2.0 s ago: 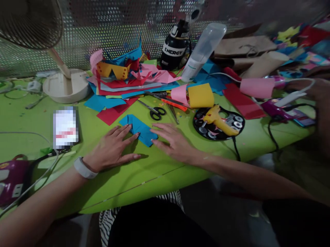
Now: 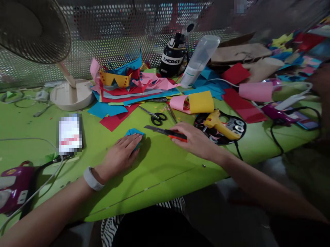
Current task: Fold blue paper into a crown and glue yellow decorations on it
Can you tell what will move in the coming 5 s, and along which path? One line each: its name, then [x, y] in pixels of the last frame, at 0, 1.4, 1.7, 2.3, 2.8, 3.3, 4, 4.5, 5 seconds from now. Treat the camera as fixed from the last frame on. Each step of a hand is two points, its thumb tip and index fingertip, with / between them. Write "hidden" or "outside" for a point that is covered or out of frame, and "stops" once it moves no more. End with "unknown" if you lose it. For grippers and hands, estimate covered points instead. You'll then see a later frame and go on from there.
folded blue paper: [135, 136] [133, 152] stops
orange and black utility knife: [170, 134] [161, 137] [160, 137] [159, 136] [159, 133] [171, 134] [186, 132] stops
left hand: [139, 150]/[142, 138] [136, 147]/[144, 137] [138, 145]/[143, 135] [138, 142]/[142, 137] [137, 143]/[141, 138] [136, 143]/[141, 137] [134, 156]/[140, 146] [139, 172]/[142, 154] [140, 172]/[142, 152]
right hand: [173, 137]/[168, 132] [162, 140]/[155, 135] [161, 139]/[156, 134] [160, 138]/[156, 132] [164, 134]/[156, 130] [176, 135]/[168, 130] [148, 151]/[138, 138] [148, 154]/[138, 138] [148, 157]/[139, 138]

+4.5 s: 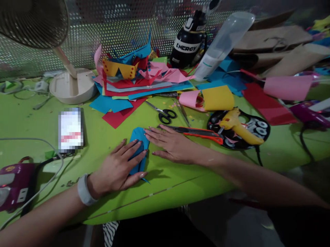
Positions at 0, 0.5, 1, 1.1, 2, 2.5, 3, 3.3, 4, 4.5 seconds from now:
folded blue paper: [139, 152] [139, 152] [140, 152] [140, 153] [140, 150] [140, 152] [140, 153] [139, 153] [135, 150] [135, 121]
left hand: [144, 175]/[147, 154] [145, 176]/[147, 153] [148, 172]/[147, 143] [148, 172]/[148, 143] [148, 177]/[150, 147] [149, 178]/[149, 146] [150, 180]/[150, 147] [150, 179]/[149, 148] [120, 142]/[129, 125] [99, 127]/[108, 111]
right hand: [153, 155]/[143, 137] [154, 158]/[144, 137] [153, 158]/[143, 138] [153, 157]/[144, 137] [150, 145]/[146, 130] [150, 144]/[143, 130] [149, 147]/[142, 132] [144, 143]/[138, 130] [142, 140]/[141, 128] [147, 123]/[154, 121]

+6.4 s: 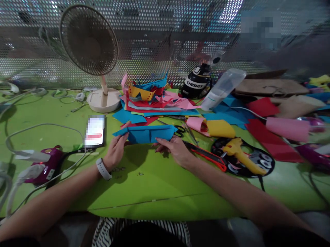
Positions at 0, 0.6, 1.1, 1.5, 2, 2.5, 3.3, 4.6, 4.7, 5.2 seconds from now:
folded blue paper: [146, 134] [152, 144] [148, 155] [150, 156] [156, 160] stops
left hand: [128, 132]/[131, 122] [110, 125]/[131, 118] [144, 157]/[149, 156] [146, 159]/[152, 153] [149, 165]/[155, 159] [147, 166]/[151, 165] [152, 166]/[155, 157] [154, 174]/[154, 157] stops
right hand: [155, 139]/[156, 142] [160, 139]/[164, 139] [160, 153]/[150, 140] [158, 152]/[154, 152] [159, 153]/[158, 152] [156, 149]/[158, 150] stops

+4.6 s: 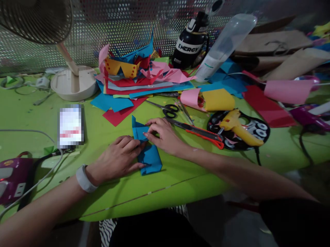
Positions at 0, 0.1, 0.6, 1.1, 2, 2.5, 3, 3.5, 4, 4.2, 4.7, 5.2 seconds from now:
right hand: [145, 134]/[148, 137] [145, 134]/[148, 137] [146, 135]/[149, 136] [144, 135]/[149, 139] [148, 135]/[152, 137] [148, 135]/[152, 137] [150, 133]/[149, 131] [151, 130]/[152, 136] [148, 131]/[152, 136] [146, 136]/[153, 137] [146, 136]/[153, 137] [149, 136]/[156, 136]

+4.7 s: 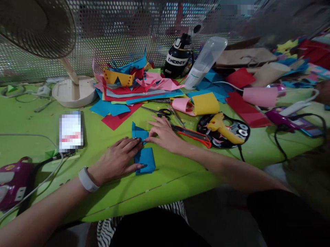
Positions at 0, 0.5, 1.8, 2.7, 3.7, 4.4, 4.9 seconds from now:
folded blue paper: [143, 149] [144, 148] [143, 148] [140, 149] [145, 143] [140, 140] [144, 146]
left hand: [143, 168]/[143, 145] [143, 167]/[143, 145] [139, 167]/[143, 149] [132, 152]/[134, 146] [141, 190]/[151, 165] [132, 152]/[136, 152] [130, 152]/[135, 151]
right hand: [143, 139]/[150, 140] [146, 138]/[153, 138] [145, 139]/[152, 139] [145, 158]/[151, 149] [145, 145]/[146, 140] [148, 157]/[142, 154] [156, 123]/[156, 123]

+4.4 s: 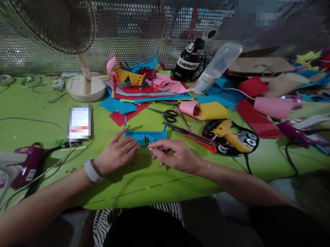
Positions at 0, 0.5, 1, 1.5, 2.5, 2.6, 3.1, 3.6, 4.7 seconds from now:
folded blue paper: [146, 137] [148, 143] [148, 141] [148, 143] [148, 143] stops
left hand: [136, 148]/[140, 149] [135, 148]/[139, 147] [137, 146]/[139, 145] [137, 140]/[135, 143] [134, 141]/[134, 135] [135, 140]/[134, 135] [135, 138]/[134, 141] [136, 137]/[134, 143] [139, 156]/[138, 146]
right hand: [152, 153]/[147, 150] [163, 122]/[163, 122] [145, 136]/[154, 138] [144, 138]/[153, 138] [140, 140]/[154, 139] stops

